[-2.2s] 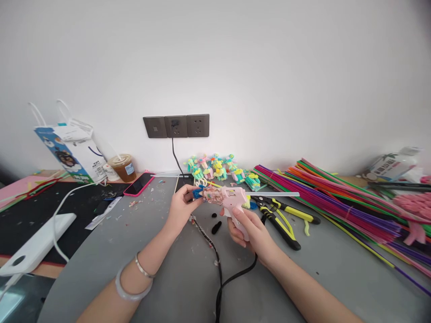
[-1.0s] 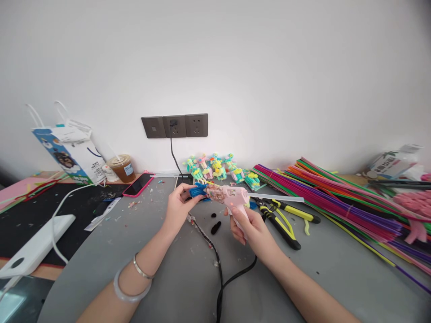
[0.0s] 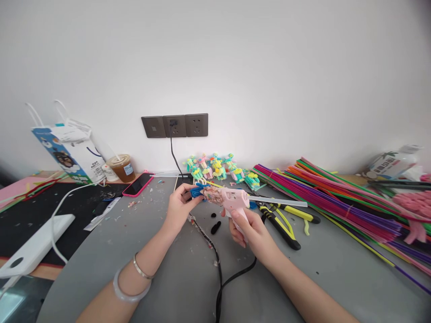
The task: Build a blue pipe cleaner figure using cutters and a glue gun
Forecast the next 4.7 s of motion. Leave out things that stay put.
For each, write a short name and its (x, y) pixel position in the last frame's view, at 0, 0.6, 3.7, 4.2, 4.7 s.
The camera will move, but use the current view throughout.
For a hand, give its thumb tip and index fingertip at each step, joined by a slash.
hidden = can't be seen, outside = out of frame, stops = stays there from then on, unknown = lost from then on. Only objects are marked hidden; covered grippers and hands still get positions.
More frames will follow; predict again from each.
pink hot glue gun: (232, 202) (233, 202) (135, 224) stops
blue pipe cleaner figure body: (197, 192) (197, 191) hidden (214, 203) (214, 205)
right hand: (232, 209)/(224, 218) (231, 210)/(229, 221) (203, 197)/(200, 200) (223, 192)/(226, 197) (221, 197)/(224, 201)

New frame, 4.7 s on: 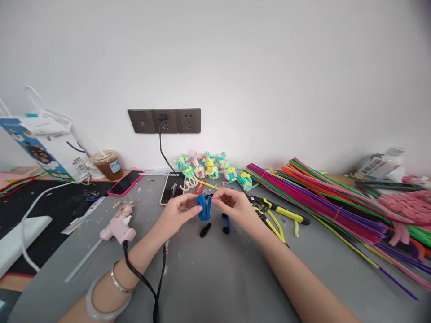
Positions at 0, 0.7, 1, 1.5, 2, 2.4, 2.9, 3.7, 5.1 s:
right hand: (211, 199)/(214, 203) (210, 202)/(213, 206) (210, 203)/(212, 206) (209, 204)/(212, 208) (209, 204)/(211, 208) (209, 204)/(212, 208) (208, 203)/(211, 207) (209, 202)/(210, 205) (210, 203)/(206, 209)

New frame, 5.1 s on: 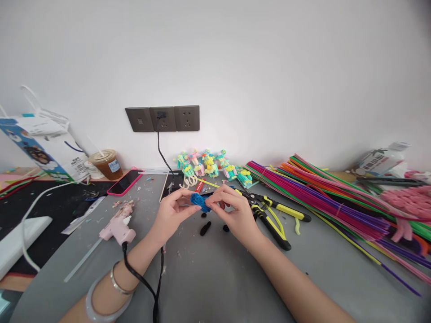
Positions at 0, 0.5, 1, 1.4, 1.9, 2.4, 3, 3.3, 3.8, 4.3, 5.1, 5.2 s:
left hand: (201, 206)/(197, 200) (200, 207)/(195, 201) (201, 207)/(197, 201) (201, 208)/(196, 201) (202, 207)/(196, 200) (199, 208)/(197, 197) (200, 207)/(200, 199) (200, 208)/(201, 199) (196, 201)/(193, 193) (196, 204)/(194, 195) (193, 201)/(194, 194) (193, 200)/(194, 194)
right hand: (209, 201)/(206, 207) (209, 202)/(205, 208) (209, 202)/(206, 209) (208, 202)/(206, 209) (208, 203)/(206, 210) (209, 203)/(207, 211) (208, 204)/(212, 206) (209, 203)/(214, 209) (214, 197)/(217, 196) (209, 204)/(207, 189) (214, 198)/(212, 186) (213, 198)/(212, 188)

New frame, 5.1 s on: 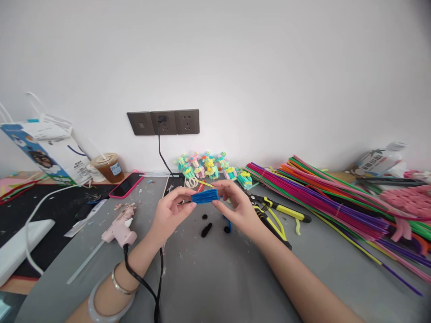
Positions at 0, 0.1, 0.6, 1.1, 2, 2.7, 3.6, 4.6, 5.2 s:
blue pipe cleaner figure body: (205, 196) (204, 197) (203, 198) (204, 200) (201, 195) (199, 194) (198, 207) stops
right hand: (214, 200)/(212, 187) (214, 199)/(212, 189) (213, 200)/(212, 194) (213, 201)/(212, 196) (224, 186)/(214, 188) (231, 180)/(233, 194) (230, 181)/(233, 190) (268, 165)/(266, 174) (254, 171)/(256, 178)

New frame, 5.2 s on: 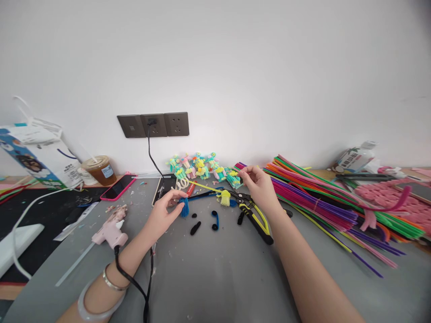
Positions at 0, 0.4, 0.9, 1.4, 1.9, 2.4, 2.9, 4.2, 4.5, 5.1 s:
blue pipe cleaner figure body: (184, 206) (185, 210) (186, 209) (187, 208) (191, 211) (191, 211) (191, 212) (188, 206) (192, 211) (191, 213)
small blue pipe cleaner coil: (233, 204) (233, 204) (233, 202) (237, 183) (196, 206) (195, 207) (196, 206) (204, 232) (203, 205) (193, 211)
left hand: (183, 202)/(186, 198) (186, 208)/(187, 198) (190, 212)/(189, 203) (192, 215)/(191, 207) (195, 218)/(195, 208) (195, 217)/(195, 207) (196, 216)/(195, 209) (193, 209)/(190, 203) (196, 216)/(195, 207) (196, 217)/(198, 208)
right hand: (239, 171)/(241, 177) (238, 173)/(241, 183) (234, 204)/(234, 203) (235, 183)/(239, 183) (196, 204)/(204, 208) (194, 202)/(202, 208) (194, 210)/(193, 205) (204, 235)/(209, 230) (201, 203)/(204, 202) (192, 207)/(201, 212)

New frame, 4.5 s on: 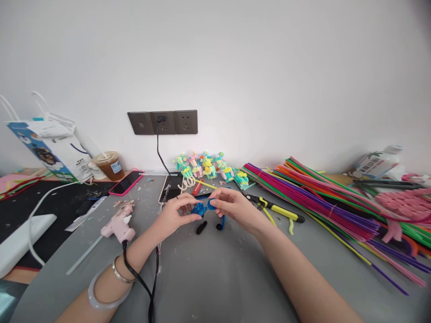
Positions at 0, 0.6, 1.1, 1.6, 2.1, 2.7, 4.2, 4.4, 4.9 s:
blue pipe cleaner figure body: (199, 210) (198, 211) (200, 210) (199, 213) (200, 213) (196, 205) (196, 195) stops
small blue pipe cleaner coil: (211, 205) (201, 210) (201, 204) (201, 208) (201, 207) (196, 196) (207, 194) stops
left hand: (203, 215)/(202, 206) (203, 216)/(204, 207) (202, 214)/(201, 207) (200, 213)/(201, 208) (201, 214)/(201, 207) (197, 206)/(197, 200) (193, 200)/(195, 193) (192, 201)/(193, 193) (193, 202)/(186, 198)
right hand: (209, 202)/(212, 201) (200, 206)/(209, 211) (205, 197)/(200, 195) (201, 209)/(197, 203) (201, 213)/(198, 201) (203, 206)/(200, 192) (207, 200)/(210, 204) (208, 199)/(212, 195) (207, 200)/(204, 191)

